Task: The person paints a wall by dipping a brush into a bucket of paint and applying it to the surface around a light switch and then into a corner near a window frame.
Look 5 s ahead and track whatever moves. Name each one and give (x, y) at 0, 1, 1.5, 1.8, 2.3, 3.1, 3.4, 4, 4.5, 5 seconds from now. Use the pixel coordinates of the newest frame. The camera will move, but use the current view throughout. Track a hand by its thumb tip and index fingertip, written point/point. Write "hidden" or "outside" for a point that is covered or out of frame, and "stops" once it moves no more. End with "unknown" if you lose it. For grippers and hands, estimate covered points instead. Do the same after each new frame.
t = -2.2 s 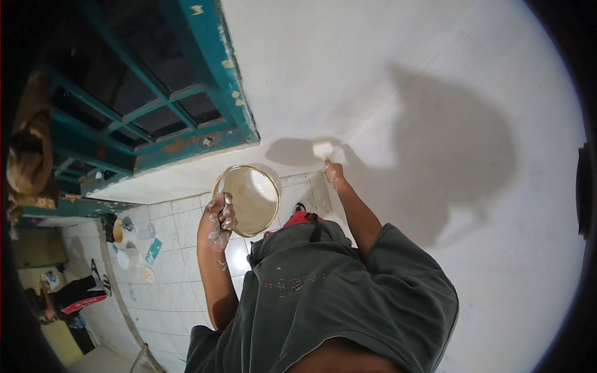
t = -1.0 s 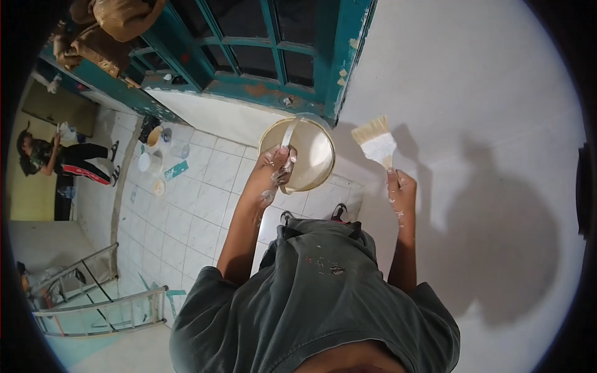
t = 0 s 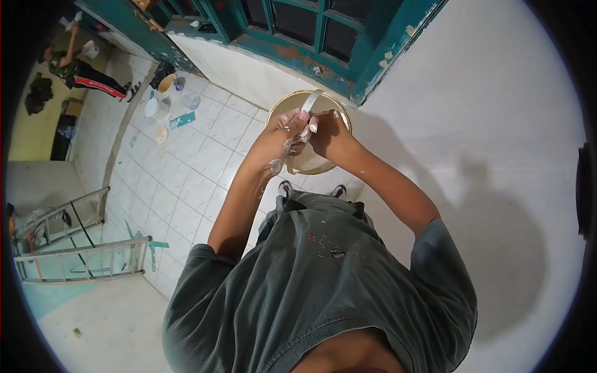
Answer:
wide wooden paintbrush: (335, 138) (332, 140) (396, 164) (397, 165) (484, 167) (498, 337) (442, 330) (381, 338) (309, 203) (310, 185)
beige paint bucket with handle: (308, 132) (312, 135) (320, 145) (325, 152) (301, 149) (320, 151) (316, 158) (316, 163) (310, 162) (305, 166)
left hand: (308, 108)/(315, 129) (304, 112)/(310, 128) (312, 117)/(314, 132) (311, 121)/(314, 130) (292, 122)/(294, 131) (321, 123)/(317, 134) (330, 135)/(324, 144) (330, 144)/(322, 154) (331, 148)/(320, 159) (326, 154)/(313, 164)
right hand: (311, 133)/(309, 127) (363, 149)/(367, 153) (408, 211)/(400, 199) (395, 215)/(402, 198) (476, 198)/(472, 197) (450, 369)/(447, 366) (394, 357)/(388, 351) (339, 349)/(331, 342) (300, 234)/(298, 240) (299, 199)/(300, 201)

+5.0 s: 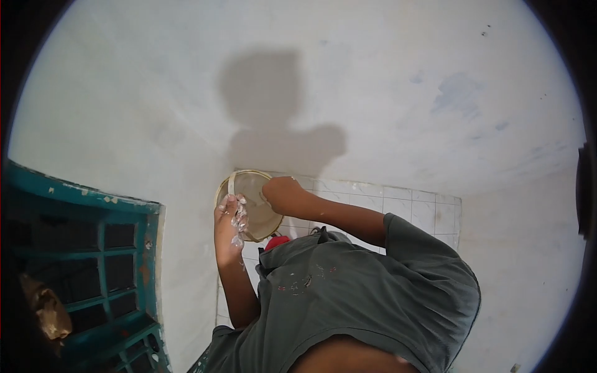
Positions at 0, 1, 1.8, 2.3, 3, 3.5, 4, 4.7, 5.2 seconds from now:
wide wooden paintbrush: (258, 199) (237, 202) (129, 175) (42, 160) hidden (49, 141) (34, 118) hidden hidden
beige paint bucket with handle: (249, 205) (200, 230) (146, 237) (139, 238) (146, 251) (149, 258) (144, 243) (148, 248) (153, 243)
left hand: (231, 194)/(243, 201) (189, 218)/(201, 221) (137, 232)/(146, 233) (124, 239)/(133, 237) (132, 256)/(142, 252) (136, 262)/(143, 260) (132, 249)/(140, 248) (137, 248)/(143, 246) (139, 245)/(145, 244)
right hand: (274, 201)/(275, 198) (268, 195)/(268, 197) (157, 188)/(154, 186) (59, 130)/(54, 124) unknown

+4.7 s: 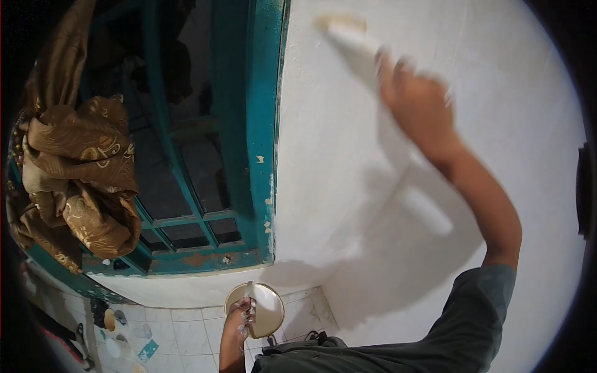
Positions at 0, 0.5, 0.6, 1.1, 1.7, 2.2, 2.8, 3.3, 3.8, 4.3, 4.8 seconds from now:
wide wooden paintbrush: (353, 39) (377, 39) (375, 65) (356, 176) (409, 102) (390, 129) (368, 159) (424, 83) (416, 97) (415, 79) (404, 91)
beige paint bucket with handle: (255, 310) (262, 314) (266, 314) (281, 311) (282, 307) (282, 304) (268, 313) (270, 304) (283, 306) (268, 303) (284, 287)
left hand: (248, 298)/(253, 303) (254, 299)/(258, 306) (259, 301)/(261, 305) (271, 293)/(274, 302) unknown
right hand: (408, 76)/(391, 52) (430, 50)/(416, 37) (447, 25)/(449, 28) (386, 183)/(378, 174) (442, 133)/(434, 112) (483, 55)/(476, 40) (407, 166)/(399, 157) (447, 115)/(448, 105) (443, 122)/(443, 118) (440, 103)/(441, 99) (432, 110)/(436, 108)

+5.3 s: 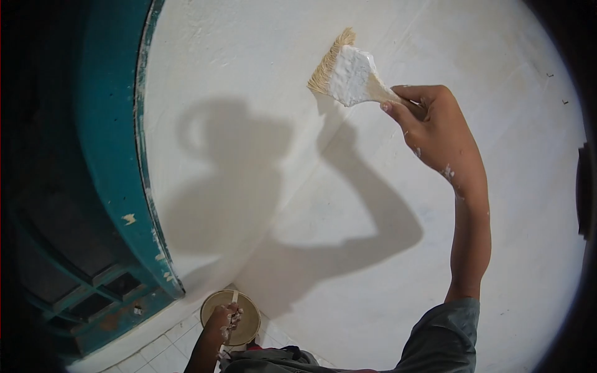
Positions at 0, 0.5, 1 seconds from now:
wide wooden paintbrush: (353, 76) (355, 82) (370, 86)
beige paint bucket with handle: (230, 318) (252, 310) (241, 338)
left hand: (236, 303)/(240, 312) (261, 300)/(264, 310) (232, 318)/(240, 326)
right hand: (396, 107)/(394, 105) (398, 120)/(402, 126) (407, 130)/(406, 126)

